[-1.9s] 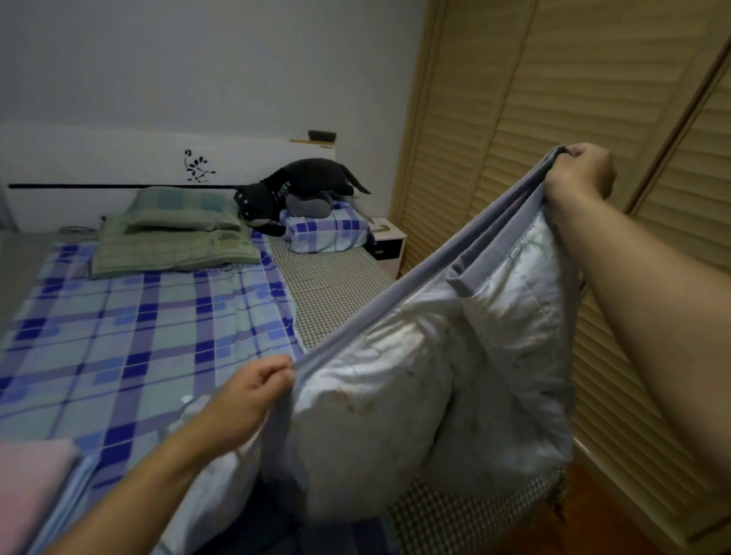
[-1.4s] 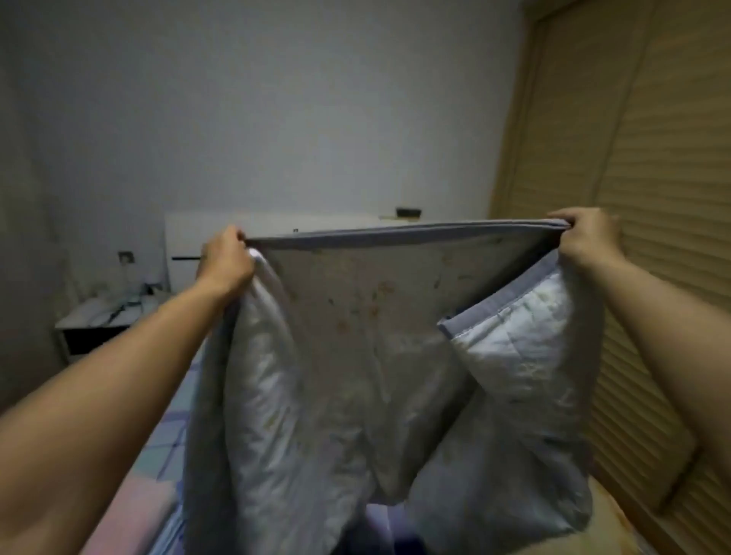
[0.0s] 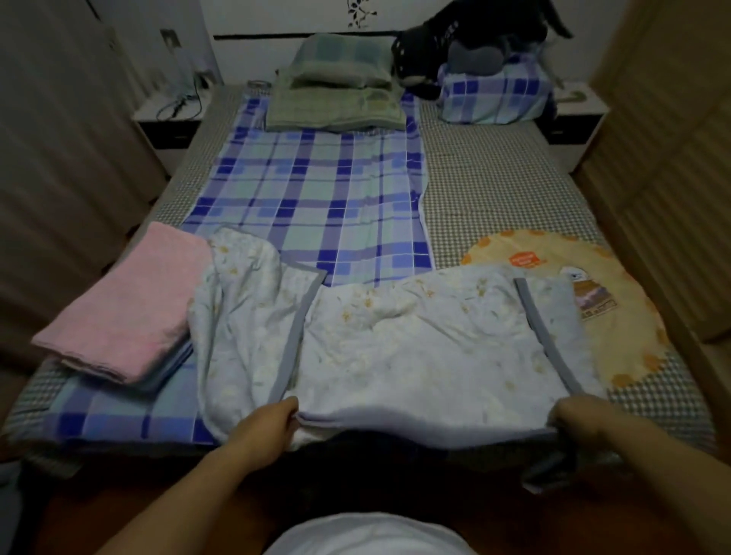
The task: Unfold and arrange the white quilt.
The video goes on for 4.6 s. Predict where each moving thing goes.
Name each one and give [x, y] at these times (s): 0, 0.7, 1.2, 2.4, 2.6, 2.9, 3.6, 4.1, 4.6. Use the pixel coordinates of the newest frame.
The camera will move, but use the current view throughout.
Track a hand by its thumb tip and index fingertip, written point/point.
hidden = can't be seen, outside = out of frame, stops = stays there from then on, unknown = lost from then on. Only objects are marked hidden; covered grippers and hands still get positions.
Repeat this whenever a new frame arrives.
white floral quilt with gray trim: [400, 355] [309, 320] [330, 294] [311, 292] [337, 281] [363, 271] [377, 245] [356, 247] [350, 310]
left hand: [298, 418]/[290, 420] [311, 385]/[303, 376] [227, 265]/[236, 260] [303, 242]/[300, 220] [294, 248]/[296, 225] [313, 231]/[314, 231] [288, 291]/[287, 291] [212, 276]/[220, 267] [216, 345]/[223, 325]
right hand: [568, 432]/[562, 437] [358, 380]/[346, 373] [492, 271]/[484, 252] [354, 186]/[349, 173] [350, 145]/[345, 140] [322, 94]/[343, 109] outside/[398, 2] [451, 28]/[427, 2] [476, 273]/[472, 253]

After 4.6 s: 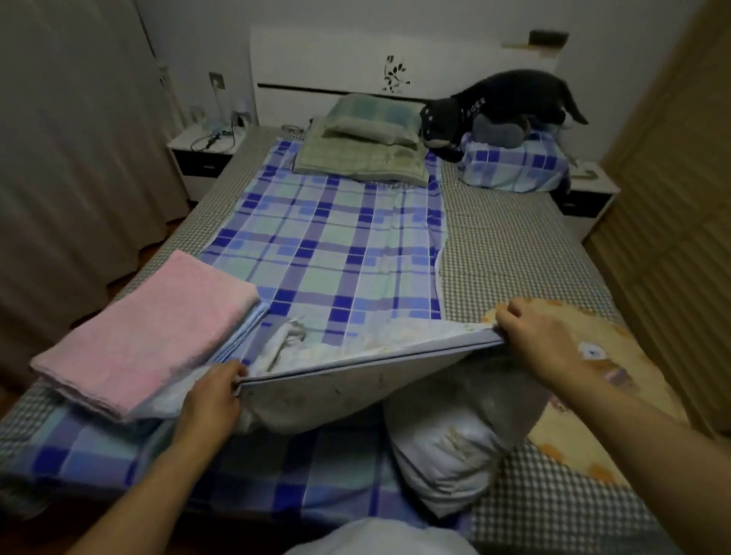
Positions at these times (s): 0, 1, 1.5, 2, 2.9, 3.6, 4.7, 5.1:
white floral quilt with gray trim: [383, 378] [371, 390] [367, 407] outside [361, 331] [348, 333] [310, 352] [310, 353]
left hand: [236, 400]/[247, 378] [207, 458]/[210, 444] [198, 347]/[204, 339] outside [266, 402]/[283, 378] [260, 359]/[283, 361] [220, 438]/[220, 433] [216, 415]/[236, 412]
right hand: [515, 353]/[513, 333] [524, 407]/[523, 398] [495, 372]/[495, 366] outside [381, 393]/[378, 359] [333, 373]/[327, 384] [216, 458]/[237, 433] [219, 435]/[239, 427]

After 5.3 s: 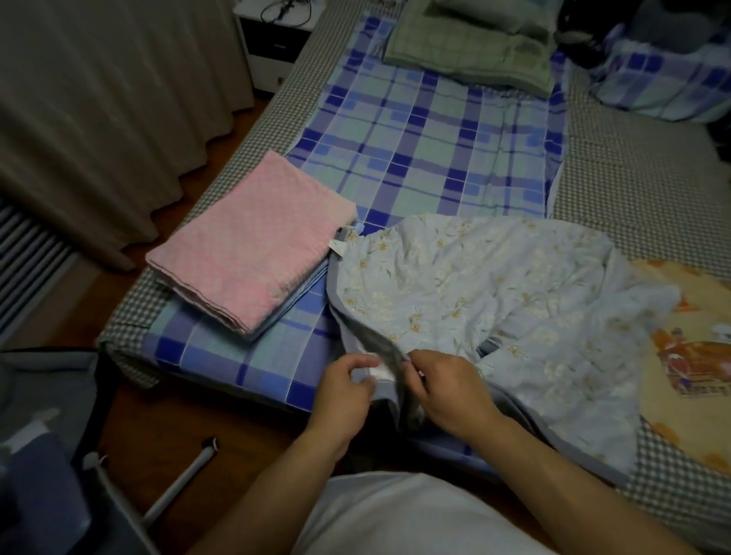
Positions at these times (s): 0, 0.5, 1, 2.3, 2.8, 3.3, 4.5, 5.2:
white floral quilt with gray trim: [491, 315] [493, 316] [528, 321] [575, 146] [517, 4] [419, 276] [427, 279] [468, 277]
left hand: [375, 377]/[381, 356] [380, 371]/[386, 362] [383, 259]/[396, 228] outside [241, 0]/outside [191, 289]/[180, 295] [320, 304]/[342, 287] [393, 316]/[394, 299]
right hand: [404, 358]/[417, 377] [399, 394]/[393, 378] [402, 403]/[429, 346] outside [730, 120]/outside [451, 371]/[446, 361] [531, 255]/[529, 224] [420, 321]/[432, 312]

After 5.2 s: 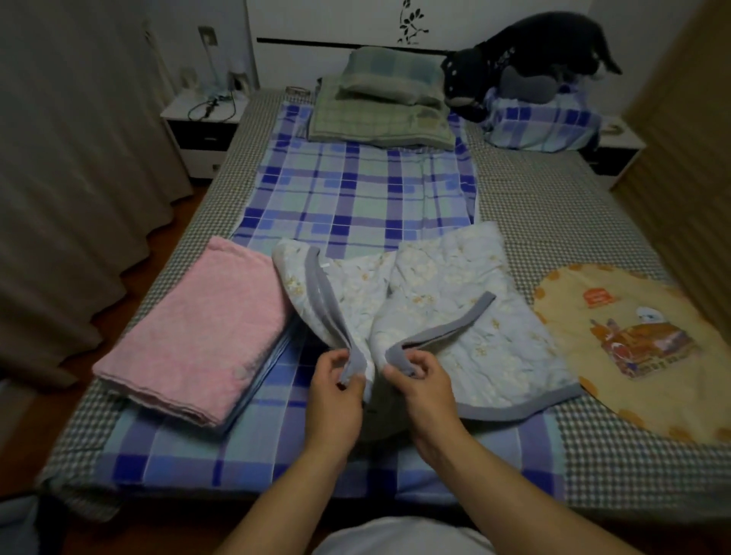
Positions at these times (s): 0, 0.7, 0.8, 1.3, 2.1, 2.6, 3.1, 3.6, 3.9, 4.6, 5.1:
white floral quilt with gray trim: [417, 320] [418, 314] [417, 313] [417, 315] [417, 311] [419, 307] [453, 290] [629, 258] [721, 259] [640, 265] [617, 243]
left hand: [359, 372]/[356, 356] [363, 362]/[368, 378] [363, 362]/[369, 378] [361, 371]/[377, 375] [360, 371]/[362, 339] [370, 352]/[357, 330] [430, 275]/[428, 251] [723, 171]/outside outside [698, 197]/[626, 201] [606, 222]/[572, 227]
right hand: [385, 371]/[394, 359] [379, 361]/[375, 344] [374, 363]/[369, 347] [371, 374]/[373, 345] [372, 368]/[366, 353] [386, 376]/[358, 362] [433, 319]/[423, 275] outside outside outside outside

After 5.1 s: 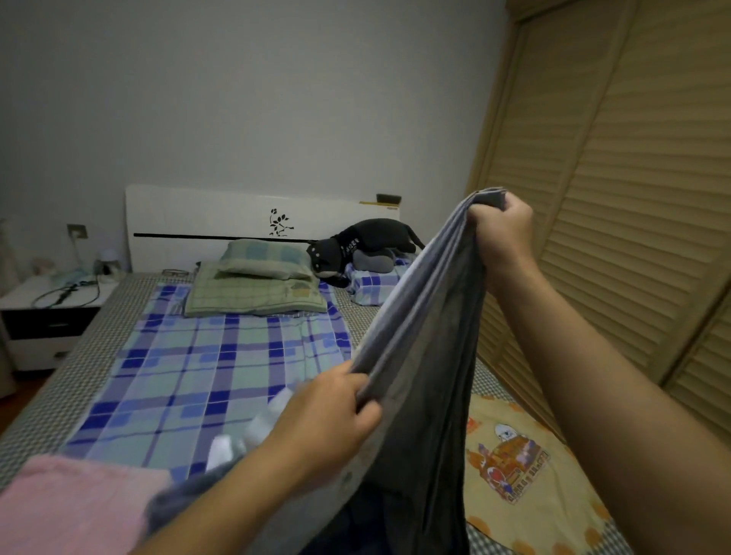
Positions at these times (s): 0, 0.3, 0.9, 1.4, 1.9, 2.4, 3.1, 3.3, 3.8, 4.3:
white floral quilt with gray trim: [394, 412] [389, 433] [389, 439] [387, 432] [381, 433] [382, 434] [354, 509] [388, 481] [383, 457] [386, 444]
left hand: [382, 399]/[370, 402] [356, 398]/[350, 434] [364, 436]/[369, 407] [351, 411]/[349, 423] [351, 414]/[352, 369] [347, 423]/[337, 439] [370, 428]/[363, 415] [345, 489]/[333, 451] [377, 496]/[376, 472] [325, 502]/[321, 495]
right hand: [466, 215]/[464, 203] [449, 246]/[441, 243] [432, 252]/[421, 251] [430, 243]/[418, 249] [417, 246]/[408, 250] [422, 249]/[415, 251] [375, 413]/[368, 407] [420, 342]/[406, 340] [396, 322]/[406, 336] [410, 303]/[417, 313]

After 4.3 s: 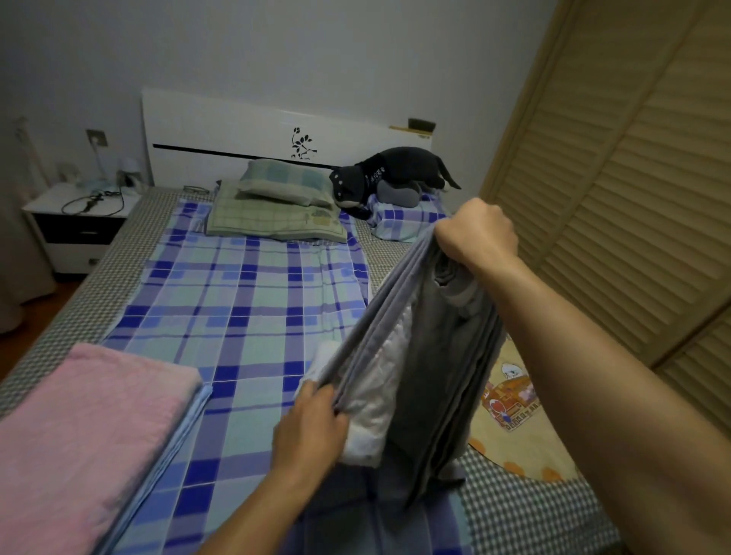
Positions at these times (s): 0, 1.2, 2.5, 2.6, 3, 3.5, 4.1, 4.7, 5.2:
white floral quilt with gray trim: [405, 360] [394, 386] [387, 395] [388, 395] [386, 400] [391, 411] [469, 454] outside [427, 511]
left hand: [341, 405]/[338, 399] [283, 441]/[307, 400] [270, 448]/[297, 432] [260, 438]/[289, 415] [256, 449]/[282, 417] [253, 468]/[298, 427] [367, 548]/outside outside [279, 516]/[276, 517]
right hand: [447, 223]/[453, 235] [451, 262]/[452, 269] [441, 273]/[444, 281] [443, 275]/[448, 281] [443, 282]/[446, 287] [450, 289]/[451, 291] [544, 332]/[537, 326] [590, 520]/[593, 529] [520, 551]/[528, 547]

